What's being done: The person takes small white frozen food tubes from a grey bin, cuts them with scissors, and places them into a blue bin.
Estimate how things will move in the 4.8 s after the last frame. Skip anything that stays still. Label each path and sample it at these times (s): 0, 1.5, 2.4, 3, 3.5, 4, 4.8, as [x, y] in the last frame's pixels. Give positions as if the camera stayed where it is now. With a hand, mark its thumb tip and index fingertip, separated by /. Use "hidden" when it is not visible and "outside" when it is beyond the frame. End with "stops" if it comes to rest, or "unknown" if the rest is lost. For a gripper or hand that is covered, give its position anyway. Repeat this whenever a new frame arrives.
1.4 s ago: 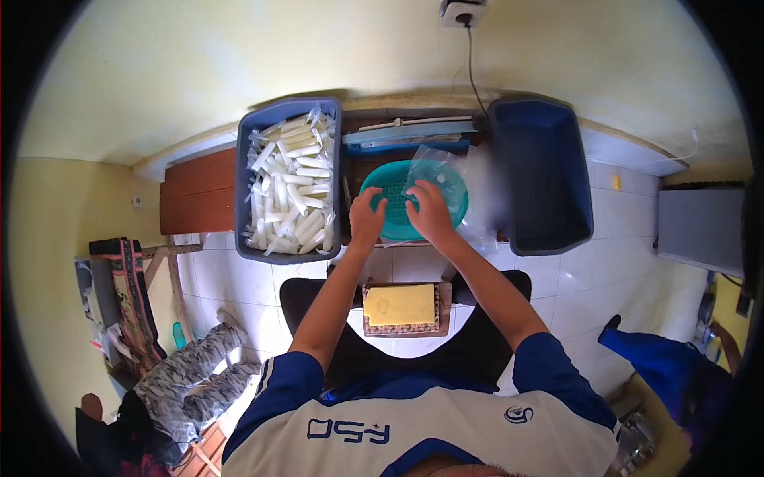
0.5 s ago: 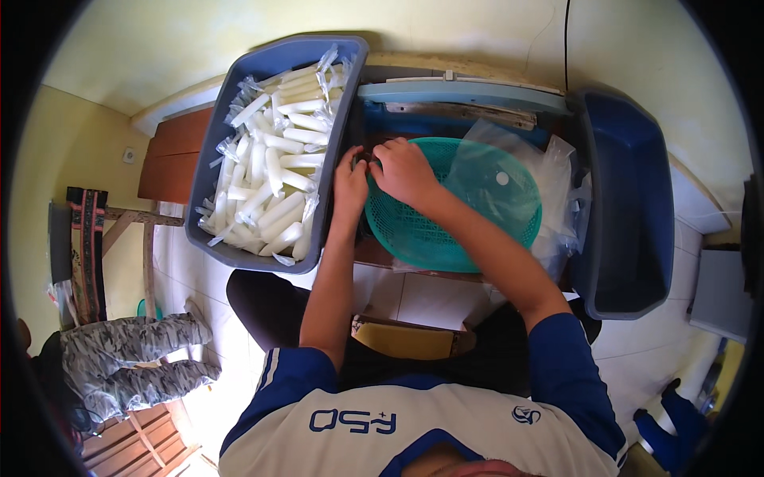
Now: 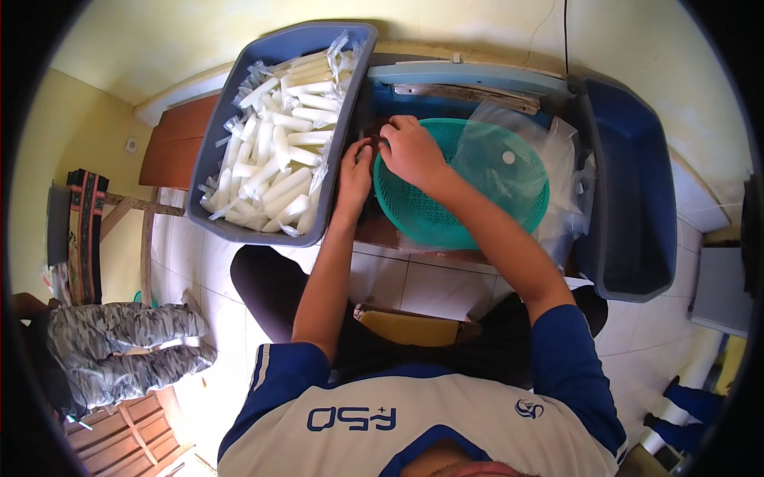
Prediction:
black-handled scissors: [375, 144] [365, 194] [353, 228] [424, 180] [421, 175] [431, 172] [474, 200]
white frozen food tube: hidden hidden hidden hidden hidden [300, 199] [348, 204]
left hand: [367, 147]/[370, 141] [357, 214]/[354, 203] [361, 266]/[357, 256] [421, 202]/[419, 172] [416, 193]/[424, 166] [429, 192]/[426, 168] [337, 204]/[334, 181]
right hand: [380, 147]/[385, 139] [345, 219]/[357, 208] [353, 266]/[355, 234] [424, 184]/[427, 158] [421, 182]/[423, 159] [436, 175]/[435, 151] [354, 200]/[347, 192]

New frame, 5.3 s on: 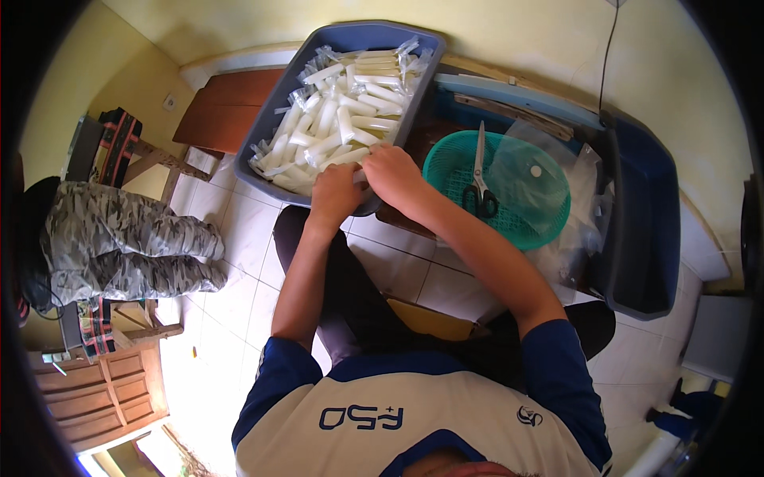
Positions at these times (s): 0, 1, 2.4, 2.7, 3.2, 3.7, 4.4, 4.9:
black-handled scissors: [479, 179] [479, 179] [479, 179] [479, 179] [479, 179] [479, 179] [479, 179] [410, 181]
clear plastic bag with white dot: [528, 174] [528, 174] [534, 172] [564, 193] [549, 194] [544, 196] [557, 204] [537, 215]
white frozen food tube: [361, 176] [472, 159] [434, 181] [434, 181] [434, 181] [434, 181] [411, 171] [398, 166]
left hand: [363, 183]/[358, 168] [472, 163]/[475, 153] [504, 167]/[513, 134] [542, 213]/[561, 189] [526, 214]/[540, 209] [527, 183]/[509, 175] [488, 182]/[492, 167] [393, 180]/[392, 152]
right hand: [371, 173]/[374, 172] [481, 158]/[481, 148] [552, 189]/[564, 173] [583, 211]/[601, 197] [535, 222]/[554, 207] [534, 227]/[553, 211] [532, 219]/[542, 208] [411, 196]/[420, 184]

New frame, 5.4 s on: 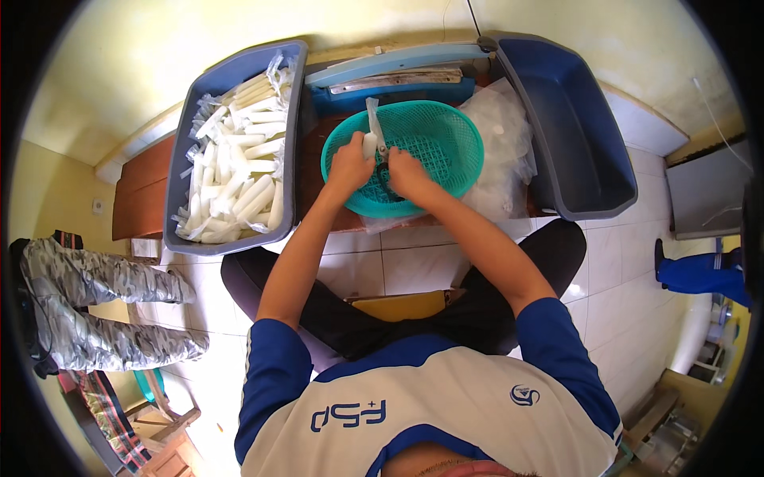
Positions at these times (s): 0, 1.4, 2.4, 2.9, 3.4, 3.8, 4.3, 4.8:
black-handled scissors: [382, 151] [422, 169] [414, 166] [411, 159] [409, 157] [410, 157] [401, 158] [382, 164]
white frozen food tube: [369, 147] [354, 127] [358, 140] [358, 135] stops
left hand: [369, 157]/[364, 138] [359, 129]/[360, 114] [371, 146]/[378, 132] [369, 143]/[377, 130] [368, 142]/[375, 129] [366, 138]/[373, 126] [362, 137]/[357, 122] [364, 137]/[359, 129]
right hand: [393, 173]/[395, 156] [420, 185]/[415, 181] [408, 178]/[408, 182] [406, 172]/[407, 178] [405, 171]/[405, 177] [405, 172]/[406, 175] [408, 177]/[415, 170] [394, 180]/[398, 181]

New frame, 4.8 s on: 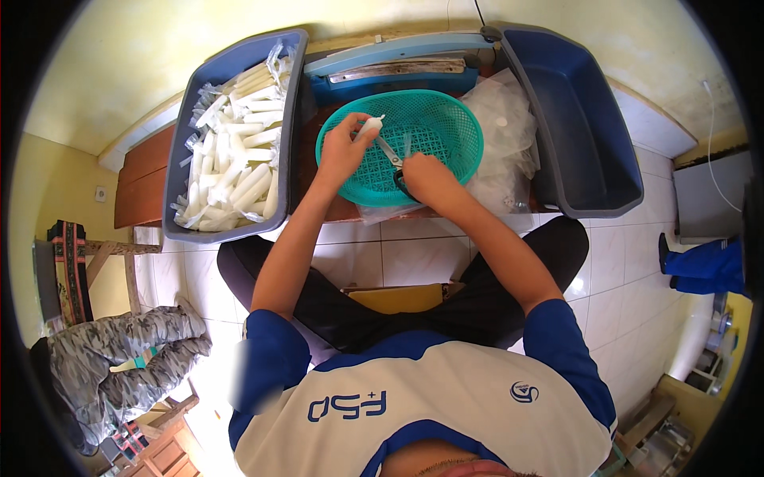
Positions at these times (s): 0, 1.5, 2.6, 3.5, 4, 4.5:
black-handled scissors: [395, 161] [428, 174] stops
white frozen food tube: [368, 128] [561, 75] [536, 68] [536, 62] [532, 58] [539, 58]
left hand: [377, 132]/[372, 122] [545, 82]/[546, 71] [520, 57]/[522, 52] [512, 64]/[510, 65] [506, 67]/[508, 61] [525, 60]/[521, 55]
right hand: [406, 176]/[410, 176] [541, 83]/[546, 87] [532, 71]/[528, 65] stops

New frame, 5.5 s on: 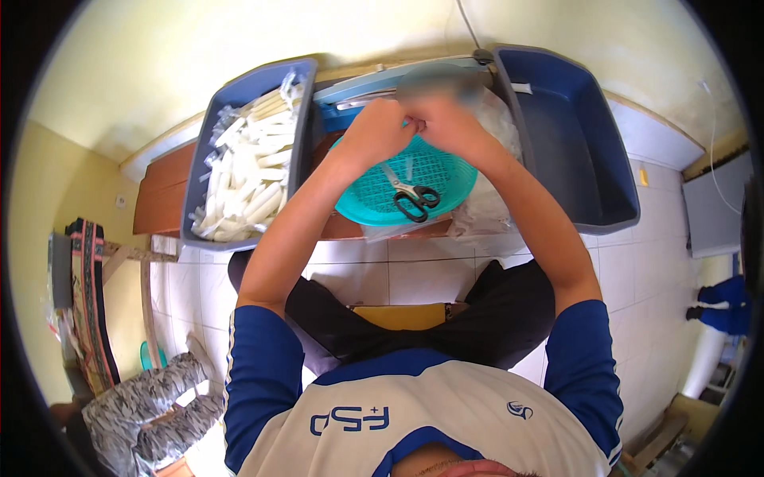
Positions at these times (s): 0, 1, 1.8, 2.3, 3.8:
white frozen food tube: hidden [272, 200] [274, 204] [282, 199] [306, 171]
left hand: [413, 127]/[418, 123] [272, 209]/[269, 199] [278, 212]/[271, 204] [281, 210]/[276, 195] [300, 173]/[301, 167]
right hand: [418, 124]/[411, 118] [281, 195]/[283, 196] [282, 202]/[286, 201] [292, 198]/[291, 197] [324, 168]/[314, 157]

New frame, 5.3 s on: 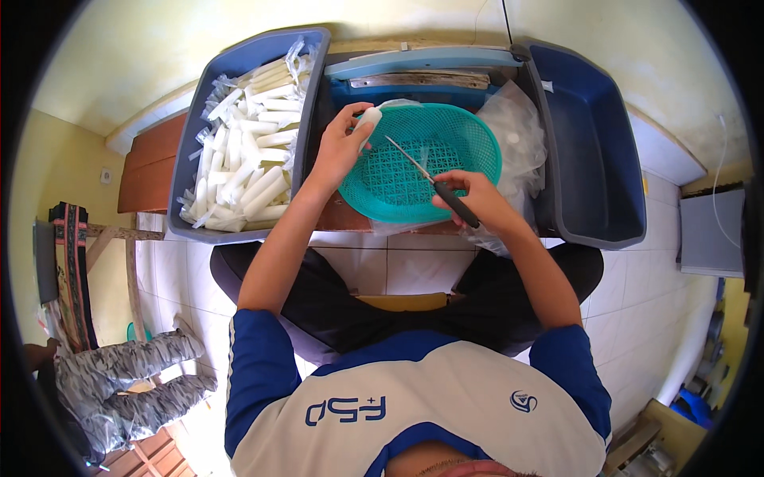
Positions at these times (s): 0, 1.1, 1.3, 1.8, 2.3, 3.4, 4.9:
black-handled scissors: [432, 181] [440, 174] [439, 176] [439, 174] [439, 174] [447, 170] [445, 186]
white frozen food tube: [366, 123] [385, 148] [384, 148] [386, 148] [388, 151] [382, 146] [540, 109]
left hand: [373, 125]/[374, 108] [396, 154]/[397, 135] [396, 157]/[398, 134] [395, 155]/[400, 137] [397, 157]/[403, 139] [393, 154]/[394, 137] [547, 110]/[541, 87]
right hand: [433, 201]/[432, 189] [440, 190]/[433, 184] [440, 190]/[433, 185] [439, 188]/[434, 183] [438, 188]/[433, 184] [442, 187]/[443, 179] [538, 133]/[540, 115]

